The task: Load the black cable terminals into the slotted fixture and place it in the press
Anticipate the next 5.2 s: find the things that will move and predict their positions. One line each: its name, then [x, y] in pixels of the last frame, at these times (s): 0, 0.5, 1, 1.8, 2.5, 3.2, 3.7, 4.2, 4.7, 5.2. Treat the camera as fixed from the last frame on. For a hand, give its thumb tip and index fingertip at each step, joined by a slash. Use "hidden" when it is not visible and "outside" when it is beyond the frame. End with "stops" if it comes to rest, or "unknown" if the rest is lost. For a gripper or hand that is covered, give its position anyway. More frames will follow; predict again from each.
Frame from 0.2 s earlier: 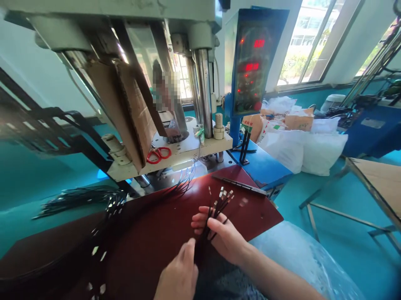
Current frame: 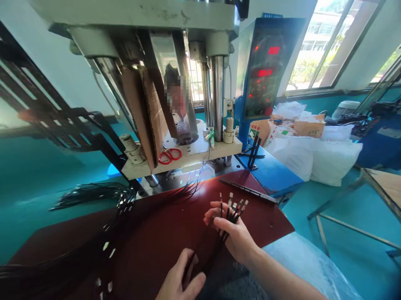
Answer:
bunch of black cables with metal terminals: [219, 237] [213, 237] [205, 229] [168, 235] [171, 242] [187, 235] [201, 222] [208, 226] [220, 231] [220, 235]
slotted metal fixture bar: [248, 191] [248, 191] [248, 191] hidden hidden hidden hidden [238, 197] [226, 204] [227, 206]
left hand: [199, 272]/[197, 260] [211, 238]/[221, 245] [208, 219]/[212, 220] [175, 227]/[167, 213] [174, 235]/[179, 235] [193, 212]/[198, 220] [211, 213]/[209, 220] [218, 218]/[216, 222] [232, 228]/[233, 236] [229, 232]/[228, 229]
right hand: [216, 218]/[214, 206] [205, 218]/[199, 215] [199, 197]/[195, 195] [153, 204]/[146, 206] [170, 218]/[171, 211] [162, 214]/[156, 196] [223, 199]/[215, 184] [251, 213]/[249, 212] [232, 208]/[225, 211] [233, 210]/[226, 211]

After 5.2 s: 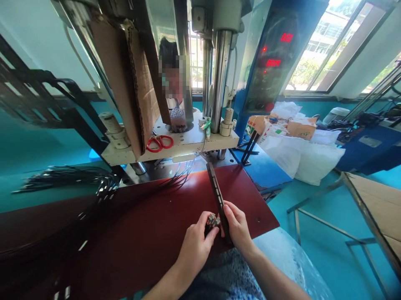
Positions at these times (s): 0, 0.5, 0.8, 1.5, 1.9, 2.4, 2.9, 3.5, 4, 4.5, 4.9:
bunch of black cables with metal terminals: [209, 228] [210, 223] [210, 223] [206, 220] [205, 220] [202, 225] [207, 225] [196, 223] [198, 223] [200, 224] [199, 229]
slotted metal fixture bar: [219, 201] [218, 199] [215, 199] [211, 200] [209, 201] [210, 201] [209, 201] [210, 203] [208, 205] [207, 203] [210, 201]
left hand: [218, 227]/[217, 223] [223, 222]/[222, 232] [223, 222]/[221, 230] [222, 219]/[216, 226] [218, 220]/[214, 224] [210, 220]/[208, 223] [212, 224]/[210, 229] [206, 213]/[207, 214] [213, 214]/[207, 222] [213, 210]/[207, 220] [207, 206]/[203, 217]
right hand: [224, 205]/[217, 205] [224, 206]/[217, 204] [221, 208]/[215, 205] stops

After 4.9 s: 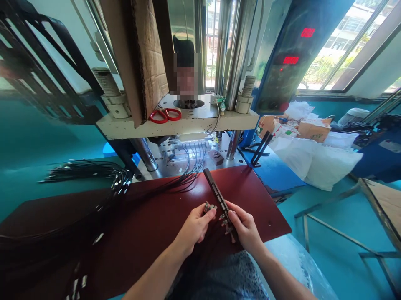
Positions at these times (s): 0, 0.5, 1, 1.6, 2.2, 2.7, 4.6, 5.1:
bunch of black cables with metal terminals: [210, 229] [209, 229] [205, 235] [205, 237] [203, 240] [201, 240] [198, 205] [198, 205]
slotted metal fixture bar: [220, 202] [216, 205] [217, 206] [212, 207] [213, 209] [213, 207] [202, 193] [202, 193]
left hand: [218, 206]/[213, 217] [221, 211]/[219, 214] [206, 204]/[203, 207] [211, 204]/[207, 210] [206, 204]/[201, 211] [193, 197]/[192, 199] [194, 180]/[188, 175] [193, 178]/[189, 175]
right hand: [229, 211]/[222, 201] [224, 215]/[219, 203] [226, 213]/[220, 204] [222, 217]/[216, 206] stops

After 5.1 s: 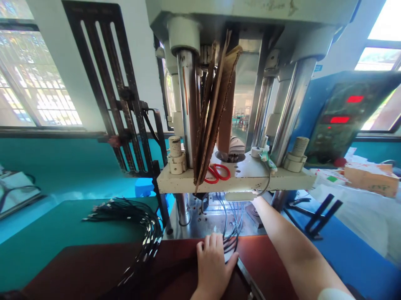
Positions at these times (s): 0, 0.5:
bunch of black cables with molded ends: [230, 238] [249, 257]
left hand: [232, 249]/[225, 240] [249, 270]/[250, 258]

